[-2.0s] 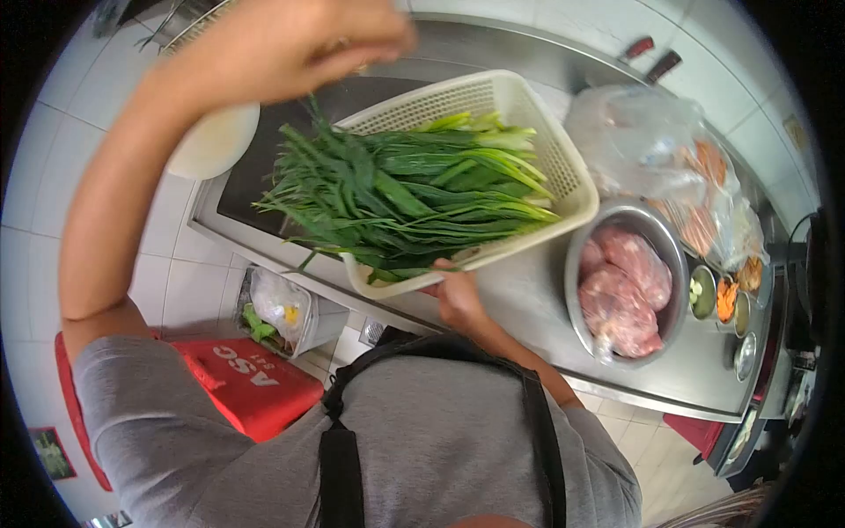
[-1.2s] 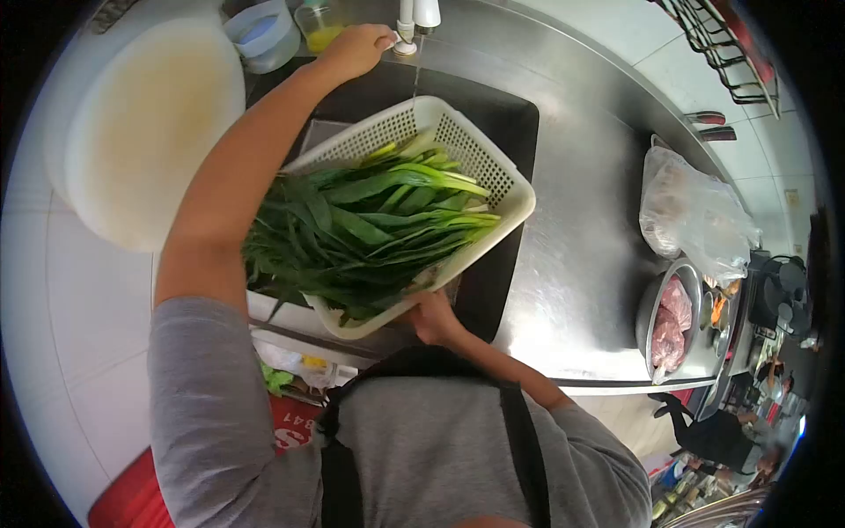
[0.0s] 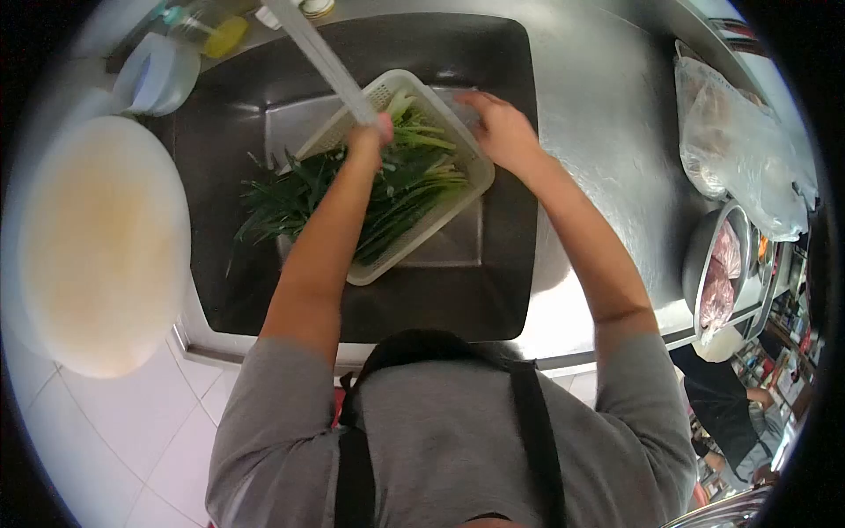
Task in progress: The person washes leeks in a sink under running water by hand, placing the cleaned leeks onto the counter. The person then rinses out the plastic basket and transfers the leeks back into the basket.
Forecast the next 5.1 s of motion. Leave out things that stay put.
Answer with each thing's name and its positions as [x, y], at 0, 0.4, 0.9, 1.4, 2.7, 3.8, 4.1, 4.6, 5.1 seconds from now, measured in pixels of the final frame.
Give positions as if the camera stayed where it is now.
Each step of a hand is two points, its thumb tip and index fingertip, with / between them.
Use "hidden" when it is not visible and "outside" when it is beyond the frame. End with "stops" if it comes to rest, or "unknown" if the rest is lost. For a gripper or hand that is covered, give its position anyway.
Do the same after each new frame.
pair of leeks: hidden [396, 130] [376, 154] [388, 155] [371, 125] [591, 60] stops
left hand: [391, 132]/[385, 123] [417, 155]/[429, 139] [377, 76]/[353, 70] [356, 98]/[353, 89] [352, 109]/[355, 113] [382, 141]/[385, 140] [407, 139]/[405, 121] [415, 145]/[401, 116] [416, 160]/[406, 139]
right hand: [486, 121]/[466, 101] [502, 138]/[486, 129] [431, 127]/[418, 102] [359, 108]/[348, 112] [357, 81]/[346, 74] [627, 120]/[648, 110] [588, 111]/[605, 91] [584, 111]/[590, 90] [582, 113]/[583, 94]

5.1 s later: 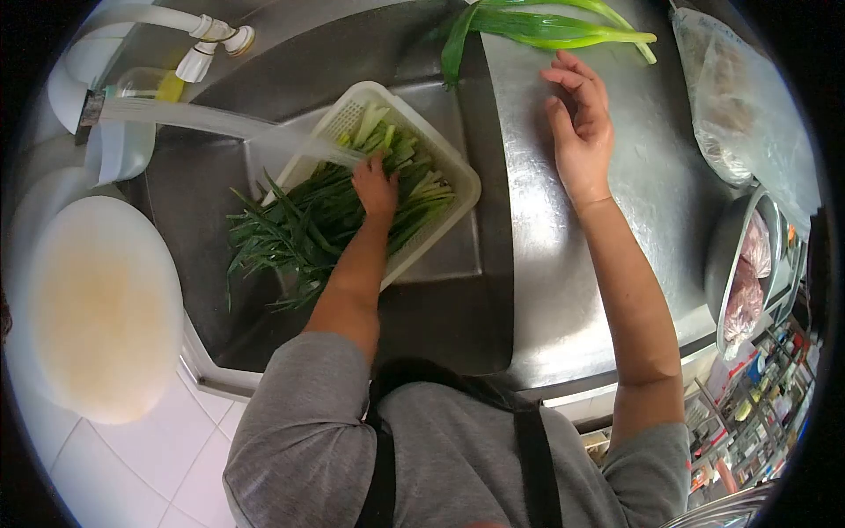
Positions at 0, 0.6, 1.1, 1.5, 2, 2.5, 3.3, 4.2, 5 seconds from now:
small bunch of thin leeks: hidden [362, 171] [363, 180] [294, 191] [295, 185] [301, 179] outside outside [562, 3]
left hand: [394, 175]/[379, 154] [379, 172]/[369, 157] [392, 159]/[389, 153] [285, 148]/[289, 141] [279, 146]/[274, 142] [304, 147]/[291, 124] [293, 200]/[297, 187] [277, 142]/[280, 129] [404, 168]/[376, 146]
right hand: [554, 101]/[548, 75] [560, 103]/[546, 75] [550, 99]/[534, 72] [297, 164]/[295, 149] [298, 135]/[294, 131] [291, 135]/[295, 124] outside [670, 20]/[672, 7] [529, 133]/[532, 93]

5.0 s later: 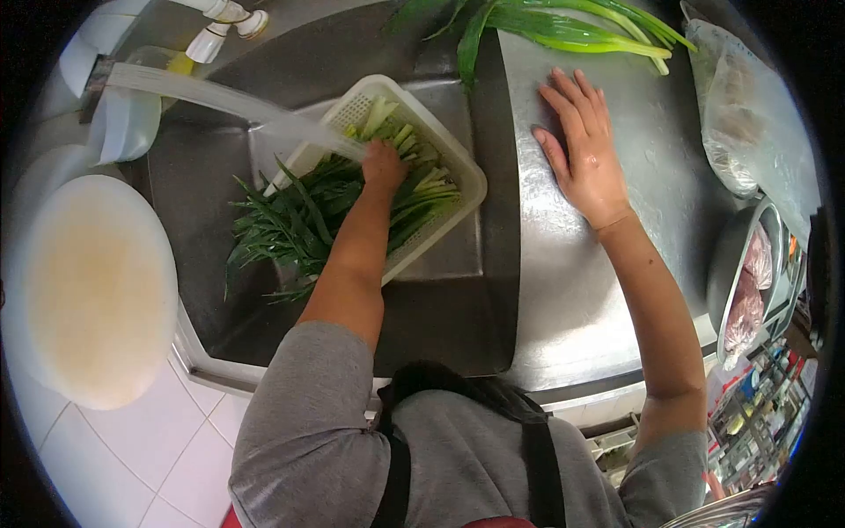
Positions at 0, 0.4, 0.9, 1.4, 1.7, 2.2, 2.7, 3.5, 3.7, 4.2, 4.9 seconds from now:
large bunch of leeks: [350, 178] [353, 178] [341, 201] [144, 326] [106, 409] [315, 220] [319, 182] [352, 194] [352, 188] [340, 203] [352, 213]
left hand: [409, 165]/[383, 142] [414, 175]/[386, 143] [392, 199]/[381, 165] [130, 330]/[90, 286] [64, 418]/[33, 342] [267, 110]/[264, 97] [274, 111]/[288, 93] [307, 108]/[318, 105] [315, 119]/[324, 120] [326, 145]/[321, 143] [336, 156]/[323, 144]
right hand: [541, 131]/[547, 92] [540, 128]/[540, 95] [542, 130]/[543, 96] [545, 137]/[543, 106] [333, 252]/[342, 87] [273, 151]/[272, 156] [325, 97]/[314, 102] [352, 147]/[346, 145] [358, 132]/[351, 133] [343, 152]/[334, 153] [373, 168]/[366, 166]

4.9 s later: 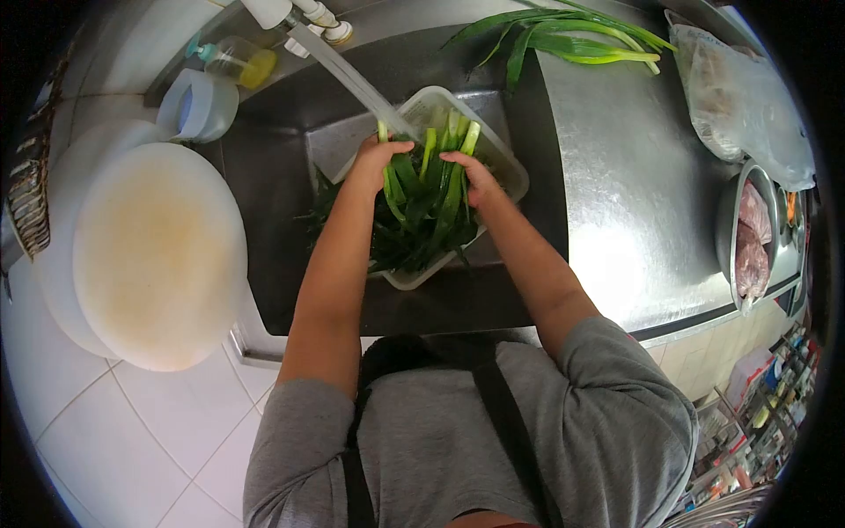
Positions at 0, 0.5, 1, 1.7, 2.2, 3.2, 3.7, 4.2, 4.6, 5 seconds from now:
large bunch of leeks: [425, 191] [422, 192] [417, 173] [420, 177] [413, 184] [413, 150] [417, 150] [365, 151] [405, 149] [415, 150]
left hand: [415, 142]/[398, 135] [410, 160]/[396, 143] [398, 123]/[391, 116] [393, 124]/[387, 124] [392, 131]/[387, 133] [346, 84]/[347, 82] [361, 89]/[361, 88] [323, 96]/[315, 98] [388, 92]/[380, 88] [401, 129]/[395, 119]
right hand: [444, 154]/[434, 154] [449, 143]/[438, 144] [418, 127]/[411, 128] [440, 142]/[433, 145] [427, 145]/[418, 147] [452, 116]/[450, 111] [438, 110]/[437, 103] [382, 105]/[384, 97] [405, 110]/[406, 103] [425, 107]/[424, 102]

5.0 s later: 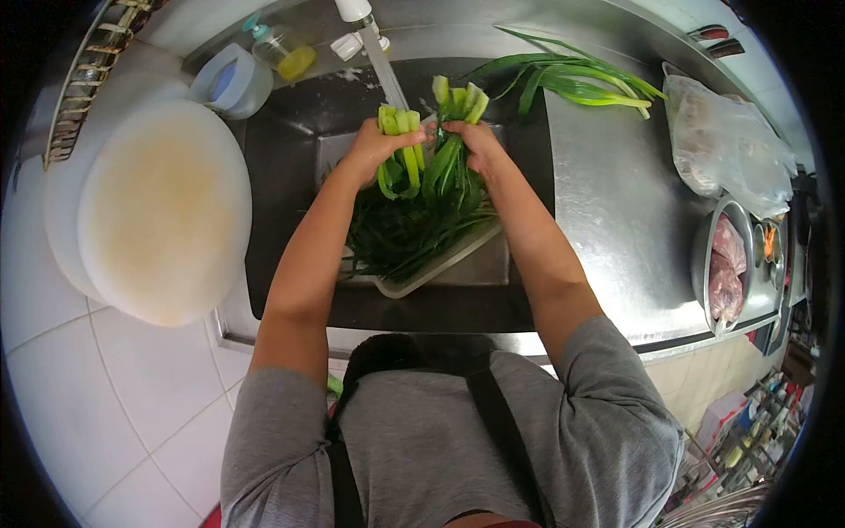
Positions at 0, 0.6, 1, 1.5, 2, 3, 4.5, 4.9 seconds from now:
large bunch of leeks: [429, 158] [392, 186] [425, 175] [406, 167] [409, 185] [301, 231] [322, 273] [378, 245]
left hand: [422, 136]/[417, 128] [376, 148]/[375, 132] [411, 122]/[413, 122] [388, 130]/[385, 125] [401, 147]/[399, 141] [261, 225]/[248, 210] [317, 270]/[301, 237] [395, 246]/[377, 204]
right hand: [444, 123]/[442, 119] [405, 154]/[410, 150] [439, 146]/[436, 137] [414, 122]/[419, 119] [423, 152]/[422, 149] [404, 108]/[394, 102] [404, 105]/[389, 89] [408, 241]/[383, 195]

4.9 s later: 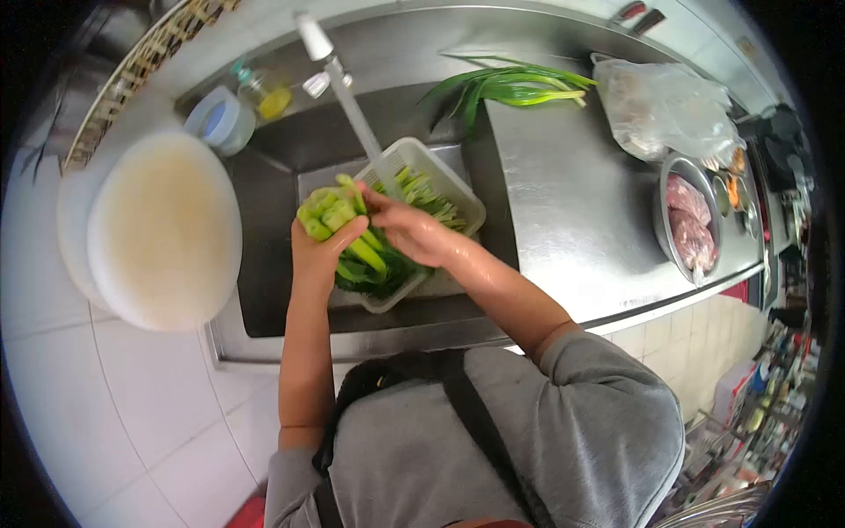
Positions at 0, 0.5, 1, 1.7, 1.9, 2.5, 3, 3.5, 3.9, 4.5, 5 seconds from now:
large bunch of leeks: [354, 238] [434, 181] [488, 53] [503, 73] stops
left hand: [365, 222]/[348, 194] [433, 193]/[374, 127] [323, 285]/[316, 272] [333, 263]/[333, 251] [347, 227]/[349, 217] [371, 122]/[370, 117] [367, 98]/[369, 95] [371, 92]/[373, 89] [373, 88]/[373, 85] [363, 99]/[365, 103] [356, 102]/[352, 104]
right hand: [375, 219]/[353, 193] [418, 186]/[435, 157] [494, 24]/[513, 19] [553, 51]/[557, 63] [556, 49]/[566, 67] [440, 107]/[439, 100] [445, 98]/[444, 98] [444, 100]/[439, 95] [419, 112]/[415, 112] [372, 122]/[371, 124] [391, 106]/[398, 100]

